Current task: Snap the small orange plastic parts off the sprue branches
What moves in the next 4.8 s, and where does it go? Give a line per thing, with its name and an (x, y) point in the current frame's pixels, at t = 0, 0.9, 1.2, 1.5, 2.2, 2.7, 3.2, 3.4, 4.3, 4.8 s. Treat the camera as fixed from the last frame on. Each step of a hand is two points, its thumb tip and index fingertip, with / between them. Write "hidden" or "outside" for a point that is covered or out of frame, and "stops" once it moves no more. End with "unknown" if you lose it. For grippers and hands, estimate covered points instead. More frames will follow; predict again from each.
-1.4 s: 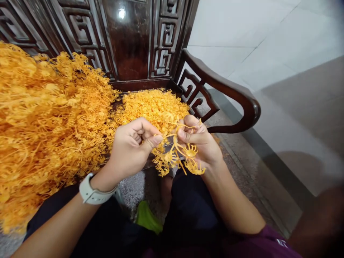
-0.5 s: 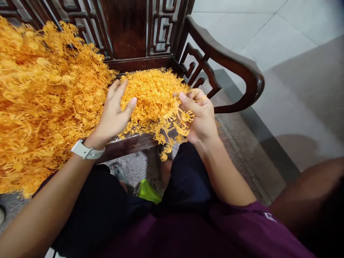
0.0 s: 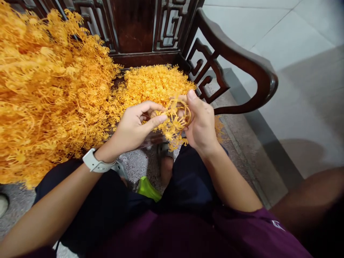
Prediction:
orange plastic sprue branch: (176, 120) (195, 111) (187, 115) (187, 116) (212, 95) (188, 106) (198, 105) (204, 102) (252, 119) (204, 122)
right hand: (184, 93)/(173, 104) (195, 90)/(194, 96) (191, 95)/(192, 99) (191, 95)/(191, 101) (232, 70)/(231, 77) (202, 88)/(208, 81) (216, 87)/(224, 83) (221, 91)/(232, 87) (259, 103)/(266, 98) (189, 116)/(201, 108)

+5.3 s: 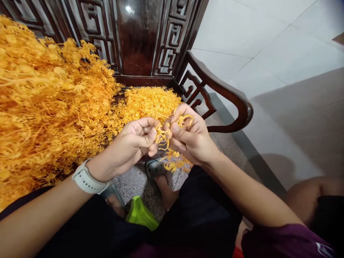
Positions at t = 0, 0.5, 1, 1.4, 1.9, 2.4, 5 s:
orange plastic sprue branch: (171, 138) (177, 135) (204, 120) (197, 130) (172, 145) (137, 120) (81, 162)
left hand: (161, 143)/(158, 129) (172, 136)/(162, 131) (132, 111)/(129, 107) (143, 116)/(142, 111) (179, 144)/(178, 147) (147, 120)/(145, 133) (119, 124)/(107, 143)
right hand: (169, 125)/(175, 123) (175, 128)/(182, 127) (202, 113)/(208, 114) (200, 120)/(200, 123) (179, 142)/(170, 120) (175, 131)/(178, 123) unknown

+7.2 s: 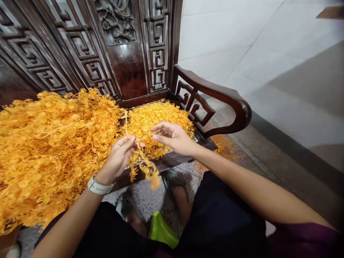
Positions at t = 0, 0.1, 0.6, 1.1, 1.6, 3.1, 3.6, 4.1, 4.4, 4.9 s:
orange plastic sprue branch: (138, 152) (146, 145) (150, 146) (146, 150) (152, 159) (143, 121) (148, 124) (143, 127) (143, 130) (138, 132)
left hand: (138, 137)/(137, 140) (142, 139)/(143, 141) (152, 149)/(149, 151) (145, 147)/(145, 146) (137, 198)/(155, 167) (135, 116)/(134, 124) (141, 119)/(131, 106) (143, 113)/(140, 120) (145, 118)/(140, 123) (144, 126)/(135, 126)
right hand: (151, 138)/(151, 131) (154, 136)/(155, 132) (156, 130)/(154, 135) (145, 145)/(152, 147) (150, 137)/(161, 143) (144, 111)/(152, 120) (151, 113)/(155, 117) (146, 115)/(147, 123) (141, 117)/(145, 123) (138, 121)/(145, 123)

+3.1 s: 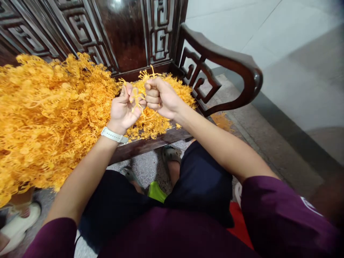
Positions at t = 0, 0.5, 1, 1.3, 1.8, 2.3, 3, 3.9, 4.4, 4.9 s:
orange plastic sprue branch: (140, 92) (146, 99) (141, 101) (140, 103) (135, 105) (139, 96) (141, 89) (125, 84) (132, 75) (131, 63)
left hand: (131, 86)/(130, 94) (138, 94)/(128, 79) (140, 85)/(138, 93) (142, 89)/(137, 96) (141, 99)/(132, 99) (133, 92)/(135, 88) (146, 97)/(147, 92) (130, 84)/(131, 77) (124, 81)/(129, 81) (131, 78)/(132, 86)
right hand: (141, 79)/(150, 90) (150, 84)/(154, 89) (144, 87)/(145, 96) (138, 88)/(143, 95) (135, 92)/(143, 94) (146, 76)/(149, 77) (166, 62)/(171, 63) (134, 106)/(136, 98) (143, 81)/(151, 86) unknown

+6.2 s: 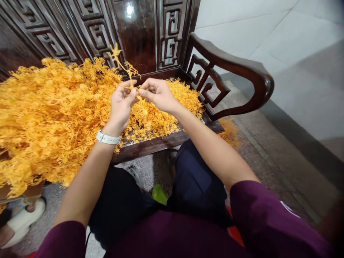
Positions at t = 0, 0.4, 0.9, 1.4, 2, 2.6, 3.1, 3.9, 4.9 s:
orange plastic sprue branch: (130, 77) (142, 86) (141, 79) (159, 79) (115, 78) (113, 89) (90, 86) (120, 76) (140, 78)
small orange plastic part: hidden hidden hidden hidden hidden (131, 93) (134, 85) hidden hidden
left hand: (139, 88)/(135, 83) (152, 96)/(143, 93) (145, 94)/(144, 96) (150, 99)/(144, 100) (133, 87)/(126, 88) (118, 83)/(112, 92) (99, 80)/(91, 92) (140, 97)/(135, 95) (149, 99)/(139, 108)
right hand: (132, 89)/(141, 92) (141, 76)/(149, 83) (143, 73)/(149, 80) unknown

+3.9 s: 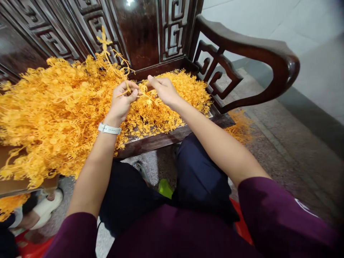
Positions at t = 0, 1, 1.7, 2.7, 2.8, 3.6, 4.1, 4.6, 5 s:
orange plastic sprue branch: (121, 70) (142, 72) (118, 67) (132, 69) (122, 72) (150, 83) (113, 66) (88, 68) (60, 76)
left hand: (142, 92)/(137, 89) (151, 93)/(142, 103) (136, 90)/(134, 98) (138, 91)/(135, 97) (134, 88)/(132, 95) (141, 97)/(140, 106) (127, 84)/(126, 92) (119, 86)/(114, 92) (84, 76)/(88, 83)

